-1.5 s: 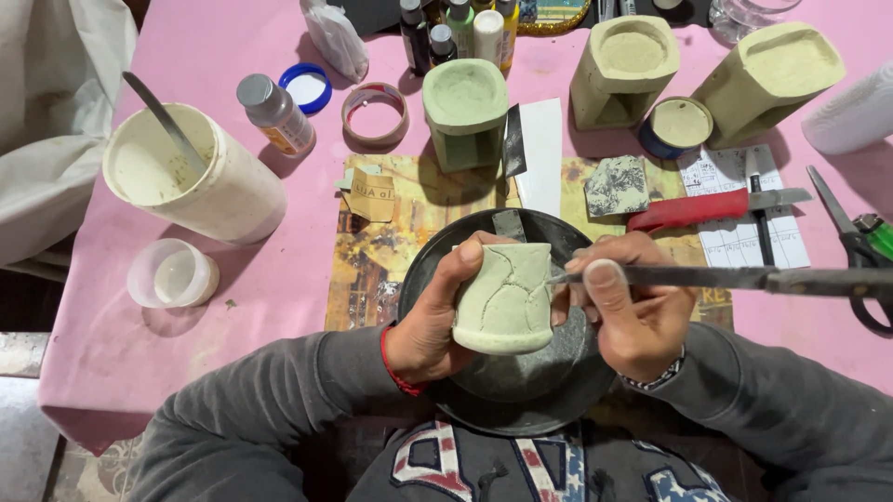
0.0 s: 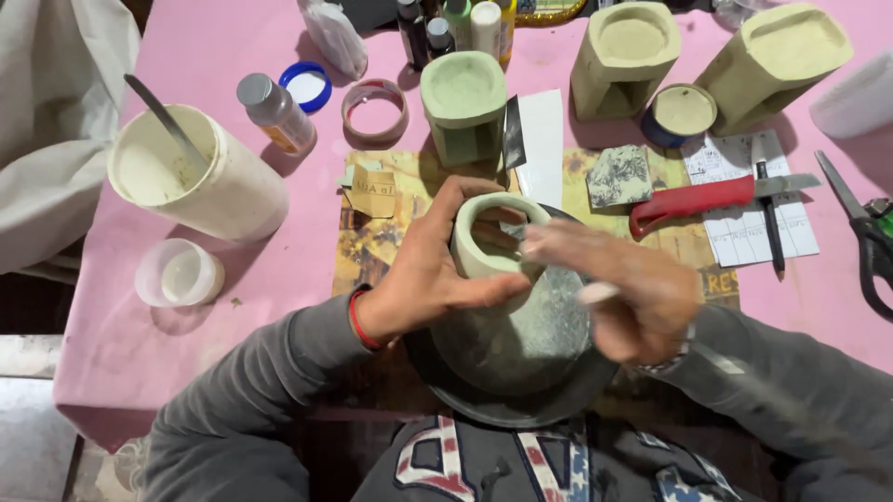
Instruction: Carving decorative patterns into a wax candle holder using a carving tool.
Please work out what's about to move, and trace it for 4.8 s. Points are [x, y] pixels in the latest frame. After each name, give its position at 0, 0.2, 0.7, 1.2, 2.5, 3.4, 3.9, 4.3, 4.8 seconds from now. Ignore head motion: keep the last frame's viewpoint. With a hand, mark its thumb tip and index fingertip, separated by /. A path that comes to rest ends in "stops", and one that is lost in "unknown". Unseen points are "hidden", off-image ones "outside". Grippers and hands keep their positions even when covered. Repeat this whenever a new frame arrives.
pale green carved candle holder: [500, 244] [511, 273] [537, 295] [527, 288] [508, 279] [506, 285] stops
long serrated knife with dark handle: [705, 356] [742, 279] [704, 309] [712, 278] [682, 372] [656, 384] [653, 385] [667, 379] [676, 363]
left hand: [521, 287]/[502, 195] [488, 233]/[544, 231] [493, 255]/[529, 221] [541, 349]/[518, 259] [521, 333]/[499, 241] [524, 330]/[505, 244] [517, 342]/[501, 248] [515, 339]/[504, 247] [520, 330]/[508, 245]
right hand: [587, 276]/[550, 245] [670, 225]/[623, 182] [581, 249]/[546, 220] [604, 236]/[568, 206] [539, 304]/[547, 289] [534, 315]/[537, 301] [541, 312]/[541, 294] [530, 309]/[540, 300] [526, 309]/[529, 295]

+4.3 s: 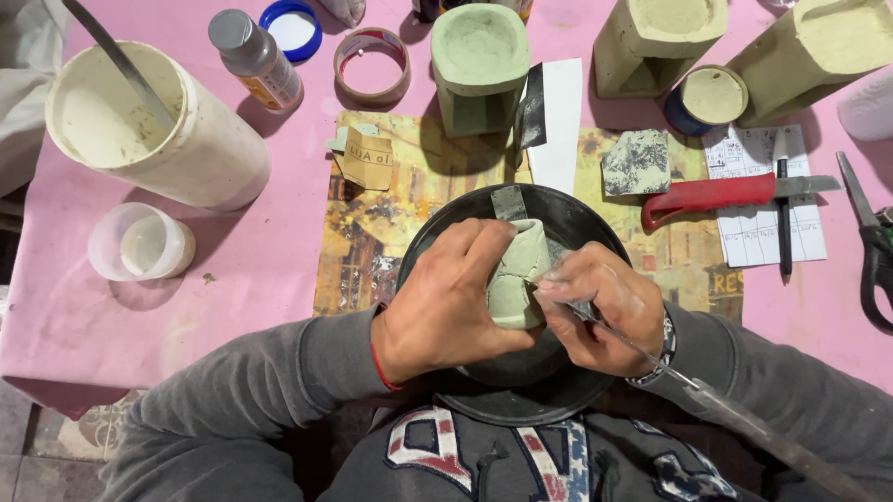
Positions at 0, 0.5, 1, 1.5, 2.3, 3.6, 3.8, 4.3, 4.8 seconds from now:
long serrated knife with dark handle: [691, 385] [702, 370] [707, 366] [702, 368] [695, 371] [703, 384] [704, 385] [729, 343] [733, 349]
right hand: [543, 300]/[557, 292] [538, 299]/[546, 286] [548, 301]/[560, 287] [544, 298]/[553, 284] [528, 303]/[536, 290] [540, 321]/[558, 297] [538, 317]/[557, 293] [564, 288]/[578, 276] [559, 306]/[576, 291]

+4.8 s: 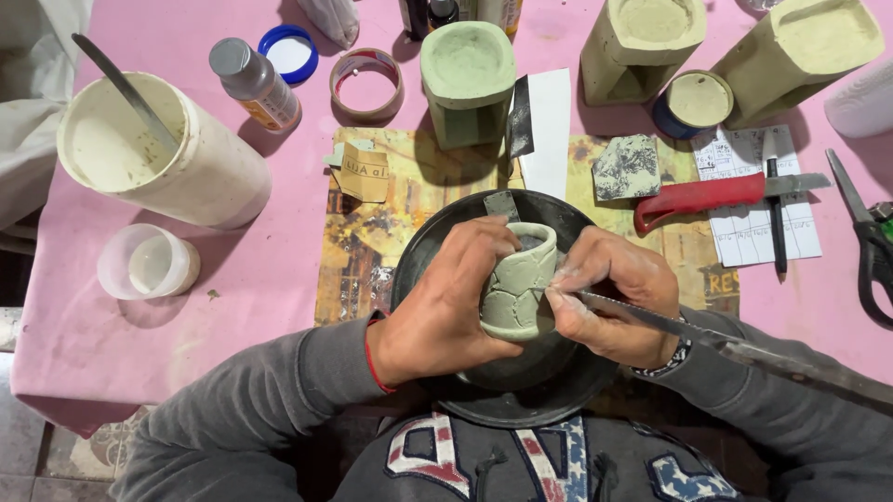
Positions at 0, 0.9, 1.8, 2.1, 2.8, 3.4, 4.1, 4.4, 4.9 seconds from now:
long serrated knife with dark handle: [726, 346] [723, 356] [726, 351] [727, 334] [710, 393] [716, 373] [713, 388] [714, 380] [716, 379]

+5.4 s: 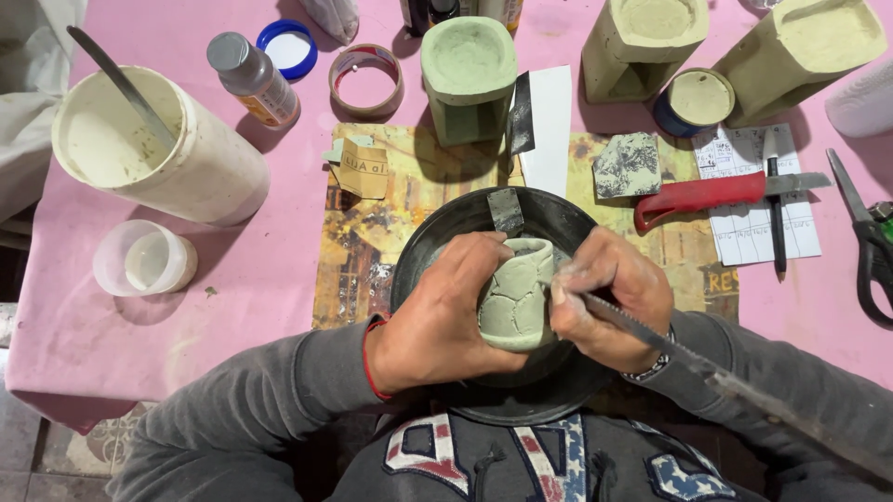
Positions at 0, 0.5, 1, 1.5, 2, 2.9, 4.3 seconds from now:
right hand: [554, 306]/[577, 287] [553, 309]/[576, 287] [555, 303]/[573, 288] [564, 299]/[576, 280] [560, 295]/[575, 277] [546, 324]/[568, 297] [543, 326]/[563, 299]

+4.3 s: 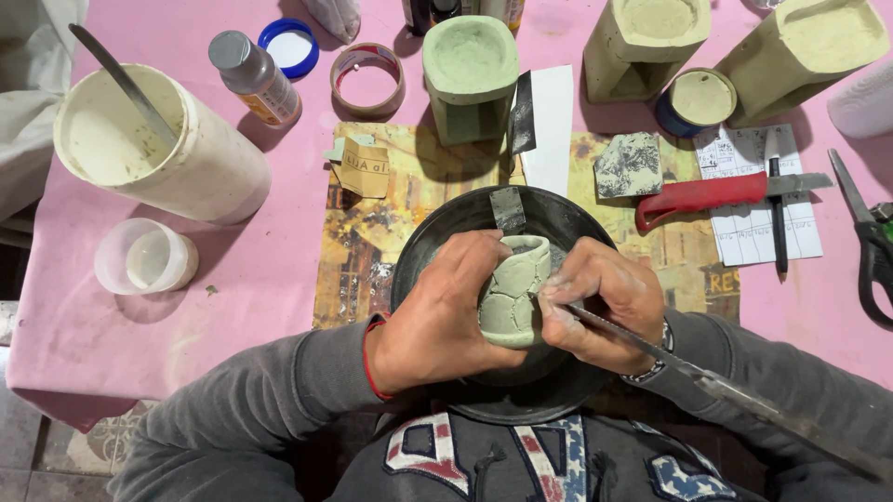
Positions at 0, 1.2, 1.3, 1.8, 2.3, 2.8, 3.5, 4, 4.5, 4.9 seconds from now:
pale green carved candle holder: [512, 291] [515, 275] [510, 239] [515, 230] [497, 215] [491, 267] [516, 272] [532, 281] [513, 280] [507, 280]
long serrated knife with dark handle: [712, 383] [728, 357] [727, 354] [698, 364] [655, 239] [603, 273] [784, 263] [612, 202] [682, 218] [715, 273]
left hand: [524, 345]/[513, 257] [494, 350]/[519, 266] [487, 290]/[525, 256] [480, 272]/[526, 240] [477, 271]/[526, 231] [475, 320]/[523, 211] [479, 328]/[535, 218] [494, 336]/[524, 243] [531, 347]/[513, 225] [533, 336]/[505, 230]
right hand: [544, 325]/[564, 299] [580, 287]/[593, 272] [584, 288]/[602, 275] [586, 270]/[594, 244] [644, 265]/[636, 235] [641, 286]/[652, 272] [688, 268]/[705, 278] [589, 236]/[572, 238] [665, 219]/[678, 226] [775, 245]/[643, 260]

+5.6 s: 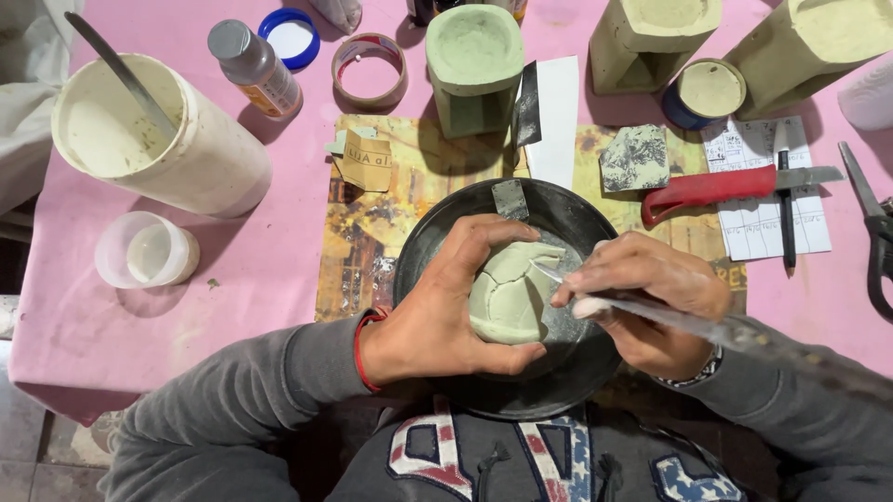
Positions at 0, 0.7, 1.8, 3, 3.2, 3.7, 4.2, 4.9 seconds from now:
pale green carved candle holder: [513, 291] [522, 297] [523, 301] [522, 305] stops
long serrated knife with dark handle: [719, 332] [735, 320] [738, 322] [739, 312] [740, 313] [734, 308] [736, 299] [738, 291]
left hand: [530, 353]/[528, 234] [541, 363]/[535, 241] [544, 362]/[535, 244] [544, 369]/[537, 249] stops

